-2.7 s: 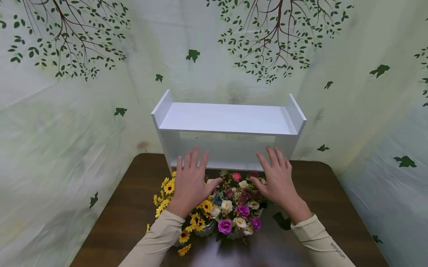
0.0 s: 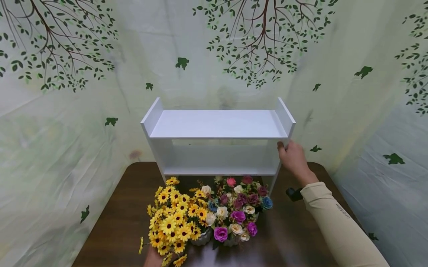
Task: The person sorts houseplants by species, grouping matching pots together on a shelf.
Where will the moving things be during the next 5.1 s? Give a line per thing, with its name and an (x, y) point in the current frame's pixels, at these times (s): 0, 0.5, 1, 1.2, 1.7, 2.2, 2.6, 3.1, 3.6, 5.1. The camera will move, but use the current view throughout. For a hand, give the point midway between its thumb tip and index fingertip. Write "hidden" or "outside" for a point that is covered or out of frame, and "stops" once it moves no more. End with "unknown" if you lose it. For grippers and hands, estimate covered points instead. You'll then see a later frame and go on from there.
white pot of yellow sunflowers: hidden hidden (152, 232) (147, 223) (150, 206) (163, 184) (178, 158) (205, 114) (233, 101) (269, 98)

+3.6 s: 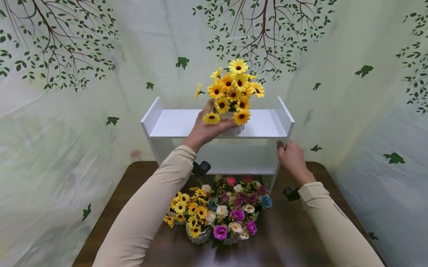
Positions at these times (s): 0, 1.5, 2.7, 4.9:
white pot of yellow sunflowers: (232, 100) (268, 97) stops
left hand: (225, 108) (260, 106) (228, 146) unknown

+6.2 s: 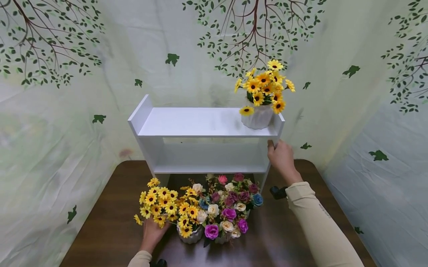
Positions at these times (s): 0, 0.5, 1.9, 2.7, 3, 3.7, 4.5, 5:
white pot of yellow sunflowers: (158, 204) (144, 193) (129, 97) (185, 81) (200, 88) (211, 91) (214, 90) (214, 89)
left hand: (159, 216) (150, 201) (142, 112) (186, 95) (197, 100) (206, 100) (209, 99) (200, 105)

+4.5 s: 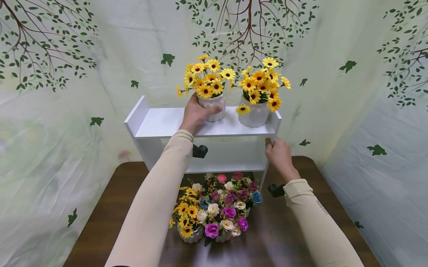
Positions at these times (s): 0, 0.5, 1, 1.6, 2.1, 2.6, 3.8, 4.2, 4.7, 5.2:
white pot of yellow sunflowers: (189, 218) (189, 218) (189, 218) (189, 218) (189, 218) (189, 218) (187, 218) (180, 211) (161, 197) (146, 175)
left hand: (206, 99) (196, 105) (183, 171) (164, 210) (166, 218) (173, 229) (181, 229) (177, 225) (166, 210) (154, 186)

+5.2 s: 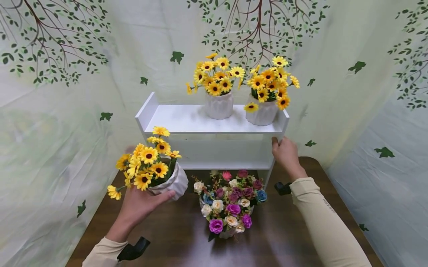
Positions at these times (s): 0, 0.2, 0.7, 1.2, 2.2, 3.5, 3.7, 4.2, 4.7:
white pot of yellow sunflowers: (155, 169) (154, 164) (150, 145) (155, 123) (162, 81) (170, 91) stops
left hand: (162, 180) (160, 175) (156, 159) (155, 136) (161, 94) (172, 101) (171, 102) (165, 130) (184, 188)

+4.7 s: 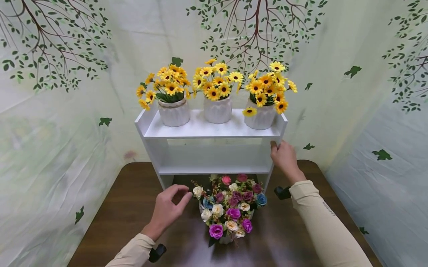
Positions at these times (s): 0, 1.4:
left hand: (184, 192) (219, 225)

